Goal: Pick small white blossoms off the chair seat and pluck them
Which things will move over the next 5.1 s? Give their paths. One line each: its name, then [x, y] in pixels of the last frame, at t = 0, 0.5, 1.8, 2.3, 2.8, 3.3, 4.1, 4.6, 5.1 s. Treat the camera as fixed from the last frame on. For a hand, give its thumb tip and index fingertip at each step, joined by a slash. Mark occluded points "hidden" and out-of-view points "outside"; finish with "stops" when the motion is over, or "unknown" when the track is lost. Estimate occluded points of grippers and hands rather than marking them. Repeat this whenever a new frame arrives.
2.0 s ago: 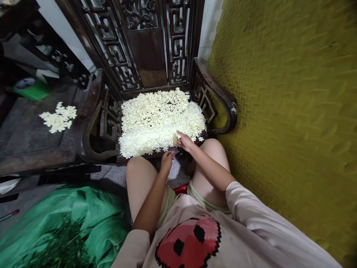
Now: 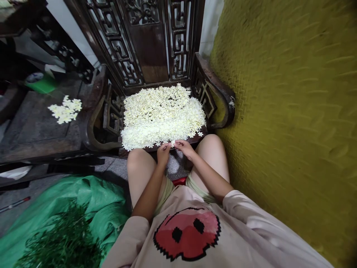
left hand: [171, 144]/[172, 145] [171, 145]/[172, 145] [153, 132]/[153, 131] [176, 144]/[176, 142] [174, 143]/[173, 143] [174, 142]/[173, 145] [173, 142]/[172, 140] stops

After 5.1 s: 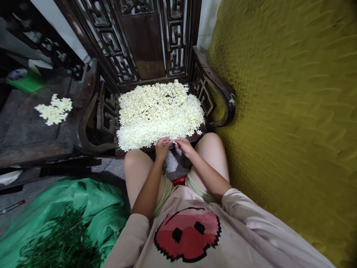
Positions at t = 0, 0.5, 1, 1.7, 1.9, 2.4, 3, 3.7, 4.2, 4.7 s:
left hand: [171, 140]/[168, 137] [160, 136]/[157, 134] [175, 142]/[173, 140] [173, 142]/[172, 140] [172, 141]/[172, 141] [171, 140]/[169, 140] [153, 133]/[148, 129] [174, 142]/[173, 140] [173, 142]/[170, 140] [171, 141]/[168, 138]

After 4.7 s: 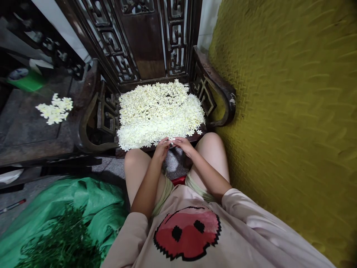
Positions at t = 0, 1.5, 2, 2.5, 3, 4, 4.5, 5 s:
left hand: [171, 141]/[168, 138] [157, 133]/[155, 131] [174, 141]/[174, 140] [172, 141]/[173, 140] [172, 140]/[172, 140] [174, 142]/[172, 142] [173, 141]/[171, 143] [172, 140]/[168, 143]

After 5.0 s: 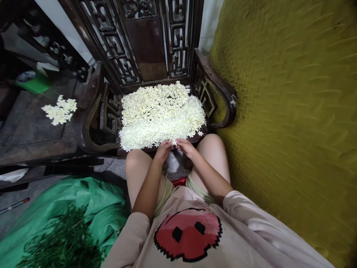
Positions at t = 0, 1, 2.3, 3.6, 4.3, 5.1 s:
left hand: [173, 141]/[169, 144] [175, 142]/[173, 143] [173, 141]/[172, 142] [176, 143]/[175, 141] [173, 142]/[173, 140] [144, 128]/[140, 127]

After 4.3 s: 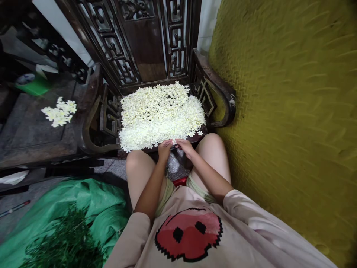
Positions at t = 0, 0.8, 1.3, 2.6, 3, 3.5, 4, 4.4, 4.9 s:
left hand: [173, 143]/[173, 141] [144, 129]/[140, 128] [174, 141]/[173, 139] [174, 140]/[172, 139] [172, 139]/[171, 138] [173, 141]/[173, 139] [172, 141]/[172, 141] [170, 140]/[169, 140] [133, 130]/[132, 130]

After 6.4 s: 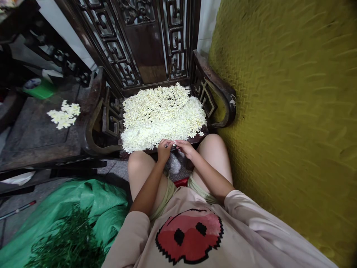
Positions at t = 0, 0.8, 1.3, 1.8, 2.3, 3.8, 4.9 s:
left hand: [173, 142]/[173, 143] [174, 142]/[174, 141] [171, 140]/[172, 141] [157, 134]/[158, 137] [167, 139]/[164, 138] [171, 140]/[168, 141] [175, 144]/[173, 142]

